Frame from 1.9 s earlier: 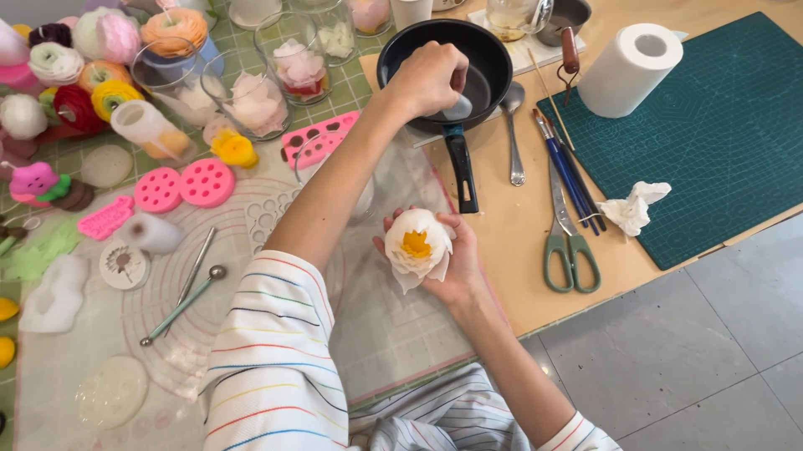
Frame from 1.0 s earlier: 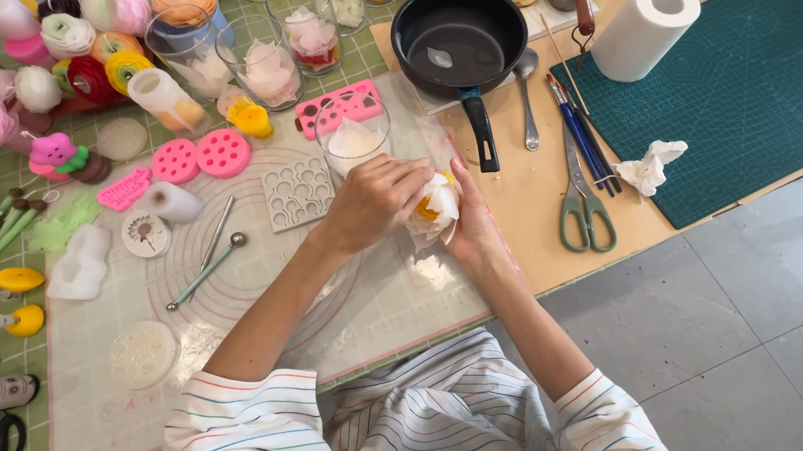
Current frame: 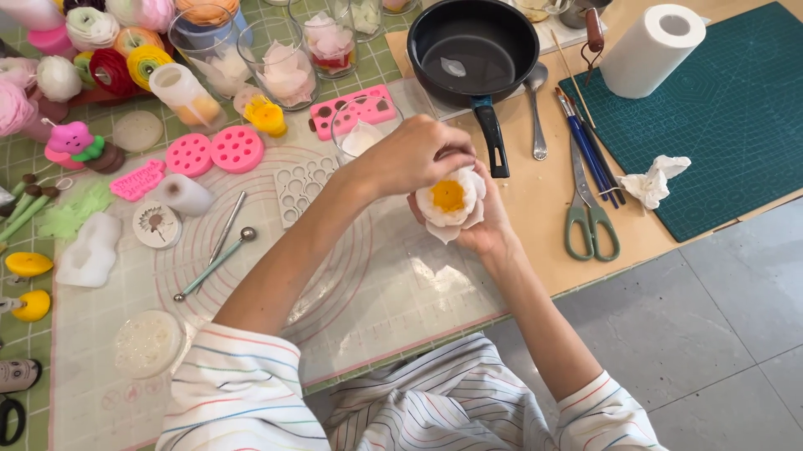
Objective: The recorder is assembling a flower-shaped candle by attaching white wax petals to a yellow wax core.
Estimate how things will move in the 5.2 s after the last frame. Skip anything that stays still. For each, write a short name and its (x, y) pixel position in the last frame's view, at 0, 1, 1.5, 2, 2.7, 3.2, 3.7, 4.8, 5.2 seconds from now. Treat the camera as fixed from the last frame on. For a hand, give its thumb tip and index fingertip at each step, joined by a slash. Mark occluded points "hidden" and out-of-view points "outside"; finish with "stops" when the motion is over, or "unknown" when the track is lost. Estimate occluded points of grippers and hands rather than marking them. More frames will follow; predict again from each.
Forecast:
left hand: (469, 162)/(471, 158) (476, 131)/(475, 130) (467, 146)/(468, 136) (467, 153)/(462, 156) (464, 150)/(460, 154) (456, 160)/(456, 160) (457, 162)/(450, 164) (472, 161)/(475, 149) (484, 163)/(484, 154)
right hand: (470, 156)/(439, 157) (470, 166)/(442, 157) (474, 168)/(442, 166) (467, 168)/(440, 160) (473, 165)/(436, 165) (471, 172)/(437, 170) (471, 172)/(437, 170) (471, 168)/(432, 167) (474, 166)/(433, 163)

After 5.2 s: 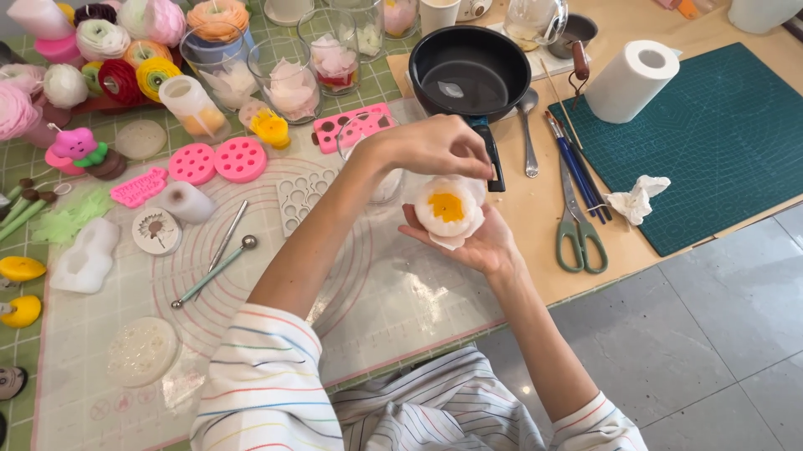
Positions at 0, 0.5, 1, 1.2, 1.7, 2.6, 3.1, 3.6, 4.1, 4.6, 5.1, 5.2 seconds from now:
white wax flower candle with yellow core: (448, 209) (454, 155) (448, 141) (441, 152) (443, 157) (440, 170) (439, 168) (431, 178) (442, 171) (456, 165) stops
left hand: (478, 182)/(478, 173) (442, 207)/(452, 111) (452, 177)/(417, 114) (424, 146)/(413, 126) (397, 141)/(405, 134) (407, 160)/(405, 126) (394, 162)/(395, 137) (391, 167)/(390, 145) (393, 149)/(393, 140) (425, 191)/(427, 142) stops
right hand: (467, 185)/(428, 181) (468, 145)/(421, 152) (472, 137)/(430, 128) (476, 142)/(428, 137) (477, 148)/(434, 141) (478, 150)/(435, 146) (482, 152)/(436, 144) (475, 156)/(430, 148) (482, 155)/(437, 147) (483, 158)/(446, 148) stops

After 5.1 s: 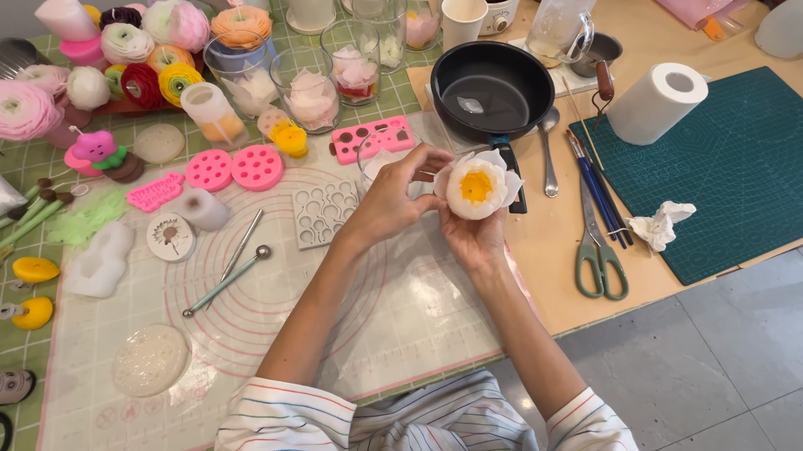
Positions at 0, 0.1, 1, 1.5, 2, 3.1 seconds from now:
white wax flower candle with yellow core: (479, 185) (480, 186) (482, 186) (473, 188) (467, 191) (442, 177)
left hand: (447, 207)/(450, 158) (448, 207)/(450, 157) (449, 210)/(450, 150) (441, 187)/(442, 164) (430, 166)/(430, 161) (431, 220)/(419, 91)
right hand: (506, 178)/(470, 166) (505, 179)/(471, 167) (516, 177)/(473, 166) (512, 171)/(470, 163) (503, 172)/(466, 165) (480, 172)/(426, 159)

